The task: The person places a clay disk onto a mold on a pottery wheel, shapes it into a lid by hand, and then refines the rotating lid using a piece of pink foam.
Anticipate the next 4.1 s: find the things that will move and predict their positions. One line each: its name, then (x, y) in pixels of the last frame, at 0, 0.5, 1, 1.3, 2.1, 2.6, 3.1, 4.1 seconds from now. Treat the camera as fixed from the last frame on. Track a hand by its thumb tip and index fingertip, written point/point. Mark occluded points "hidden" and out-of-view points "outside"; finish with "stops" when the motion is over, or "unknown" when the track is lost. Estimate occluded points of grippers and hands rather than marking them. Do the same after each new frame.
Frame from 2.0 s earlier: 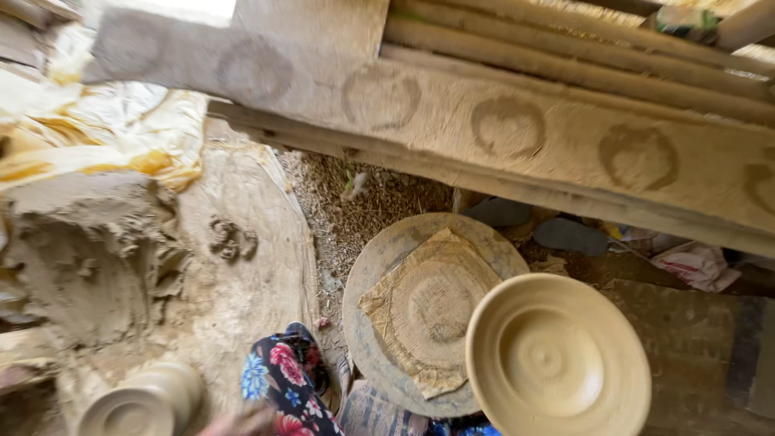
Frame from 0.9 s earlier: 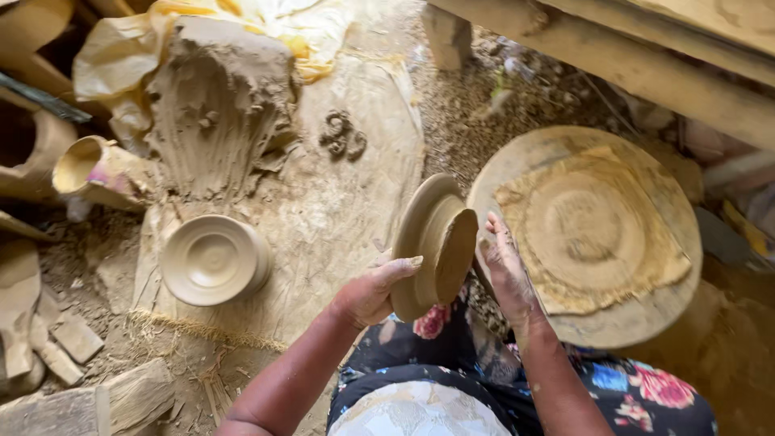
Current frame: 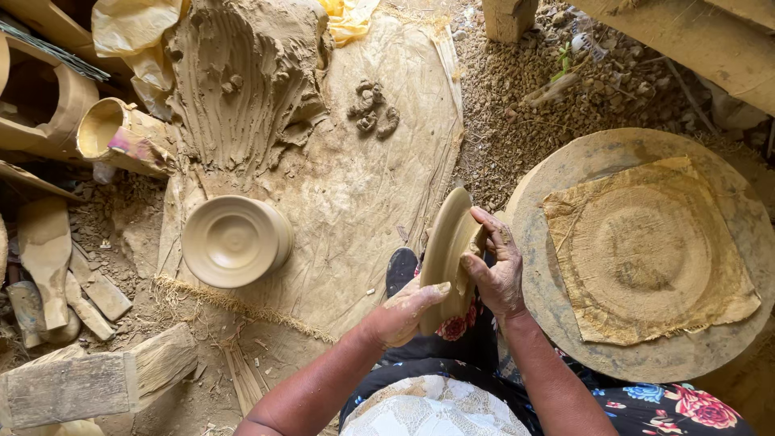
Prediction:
shallow round clay lid: (452, 260) (449, 267) (451, 270) (458, 269) (457, 274) (460, 274) (463, 279) (464, 279)
strip of excess clay: hidden (480, 232) (482, 239) (494, 239) (507, 248) (513, 249) (506, 257) (518, 264)
left hand: (441, 285)/(461, 266) (440, 293)/(463, 283) (443, 301)/(464, 280) (453, 309)/(470, 296) (449, 290)/(472, 276) (460, 294)/(477, 284) (463, 310)/(479, 280) (458, 294)/(477, 292)
right hand: (463, 260)/(475, 210) (466, 255)/(471, 222) (468, 275)/(472, 221) (485, 254)/(485, 220) (489, 252)/(486, 234) (493, 246)/(491, 226) (486, 274)/(478, 244) (469, 302)/(489, 236)

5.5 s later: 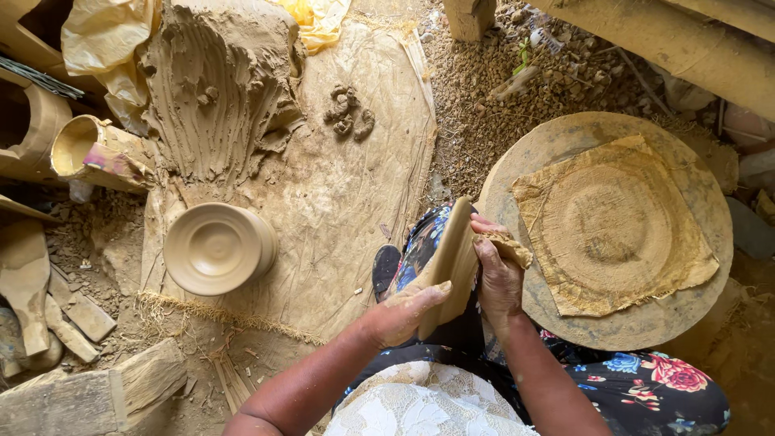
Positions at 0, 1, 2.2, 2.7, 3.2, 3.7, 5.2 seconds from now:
shallow round clay lid: (449, 266) (448, 256) (444, 268) (429, 267) (409, 263) (413, 265) (464, 232)
strip of excess clay: (507, 248) (502, 250) (518, 242) (561, 78) hidden hidden hidden
left hand: (445, 286)/(462, 278) (436, 267)/(459, 260) (430, 308)/(442, 272) (412, 297)/(432, 270) (383, 273)/(416, 259) (344, 250)/(403, 235) (426, 277)/(480, 243)
right hand: (480, 244)/(475, 224) (453, 292)/(467, 221) (483, 233)/(492, 213) (508, 67)/(527, 36) (501, 91)/(500, 76) (447, 296)/(443, 252) (513, 255)/(520, 223)

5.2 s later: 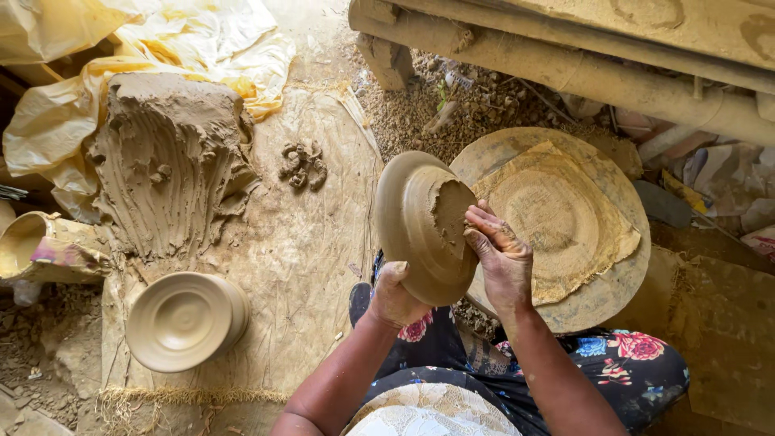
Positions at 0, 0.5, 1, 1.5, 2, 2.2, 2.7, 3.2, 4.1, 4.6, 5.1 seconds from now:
shallow round clay lid: (427, 228) (458, 224) (464, 252) (464, 240) (460, 238) (466, 233) (483, 265) (478, 253) (483, 239) (476, 262) (470, 263)
left hand: (404, 268)/(443, 236) (378, 268)/(459, 236) (396, 256)/(444, 231) (407, 254)/(455, 226) (416, 261)/(465, 233) (441, 277)/(488, 245) (402, 256)/(456, 232) (409, 253)/(460, 226) (443, 280)/(489, 243) (382, 247)/(438, 225) (386, 255)/(435, 231)
right hand: (469, 236)/(471, 214) (532, 227)/(537, 203) (502, 273)/(503, 239) (507, 252)/(511, 223) (498, 265)/(509, 217) (512, 259)/(520, 215) (530, 331)/(525, 244) (514, 302)/(520, 236) (526, 260)/(533, 215) (560, 280)/(588, 210) (524, 292)/(546, 222)

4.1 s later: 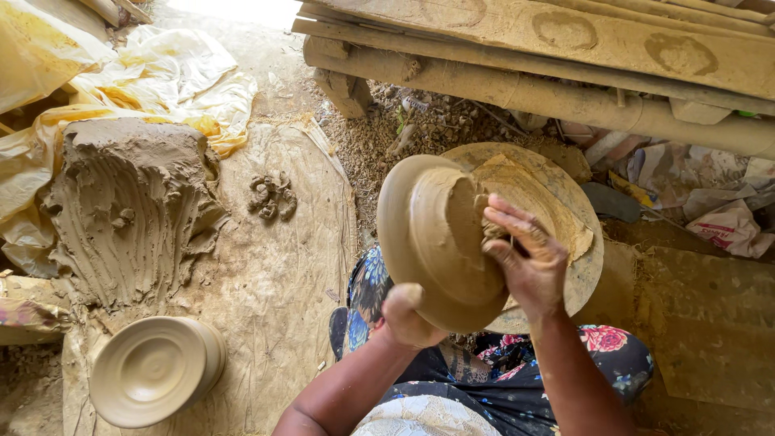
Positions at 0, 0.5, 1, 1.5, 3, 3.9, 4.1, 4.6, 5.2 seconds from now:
shallow round clay lid: (444, 242) (442, 266) (437, 268) (420, 270) (389, 272) (320, 274) (319, 275) (352, 264) (420, 276)
left hand: (412, 285)/(451, 247) (352, 261)/(403, 236) (357, 269)/(401, 242) (348, 271)/(390, 243) (332, 277)/(373, 250) (255, 297)/(284, 262) (254, 299)/(283, 263) (281, 285)/(317, 251) (350, 280)/(394, 256)
right hand: (483, 255)/(485, 215) (514, 270)/(527, 203) (488, 287)/(496, 220) (545, 247)/(537, 237) (442, 264)/(441, 262) (478, 266)/(466, 267) (462, 231)/(451, 245) (468, 217)/(460, 204) (457, 321)/(440, 252)

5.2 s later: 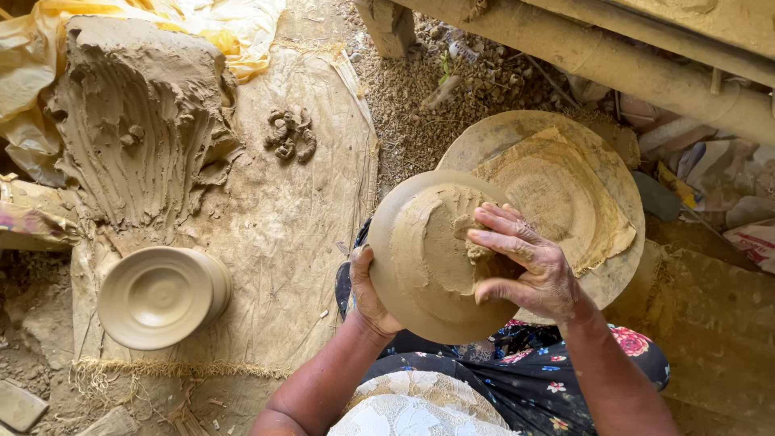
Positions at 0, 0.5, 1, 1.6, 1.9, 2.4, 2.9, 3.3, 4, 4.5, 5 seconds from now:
shallow round clay lid: (444, 256) (458, 257) (458, 245) (461, 250) (452, 243) (437, 237) (398, 226) (350, 227) (434, 239) (444, 233) (445, 227)
left hand: (367, 248)/(418, 227) (384, 246)/(438, 224) (392, 248)/(442, 219) (390, 249)/(441, 222) (401, 257)/(449, 224) (358, 238)/(408, 209) (324, 236)/(368, 201) (277, 248)/(315, 206) (366, 240)/(417, 214) (388, 248)/(437, 212) (400, 258)/(447, 218)
right hand: (478, 311)/(473, 235) (487, 296)/(491, 237) (497, 260)/(506, 220) (495, 288)/(513, 216) (498, 283)/(509, 226) (529, 271)/(531, 259) (510, 318)/(504, 309) (495, 221)/(484, 221) (458, 270)/(467, 216) (486, 247)/(491, 208) (492, 246)/(500, 206)

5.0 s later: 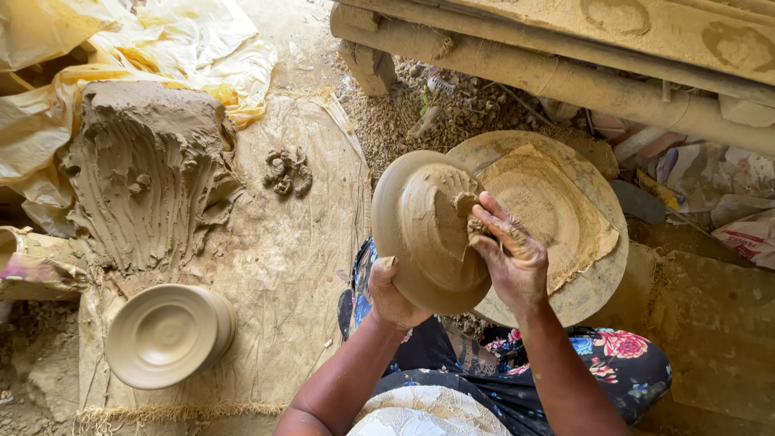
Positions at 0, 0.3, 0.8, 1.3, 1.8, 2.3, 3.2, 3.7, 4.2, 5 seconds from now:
shallow round clay lid: (432, 233) (446, 226) (460, 252) (454, 242) (450, 237) (464, 243) (459, 247) (458, 244) (460, 241) (476, 262)
left hand: (393, 262)/(435, 225) (412, 282)/(463, 228) (374, 254)/(435, 229) (382, 253)/(437, 228) (392, 264)/(447, 226) (368, 285)/(453, 236) (392, 253)/(450, 224) (395, 256)/(454, 228) (409, 269)/(464, 236) (418, 263)/(468, 240)
right hand: (476, 245)/(480, 211) (497, 233)/(505, 205) (501, 305)/(496, 240) (488, 276)/(495, 230) (492, 253)/(500, 220) (532, 279)/(534, 236) (499, 270)/(505, 226) (495, 278)/(503, 221) (482, 304)/(508, 232) (510, 294)/(516, 243)

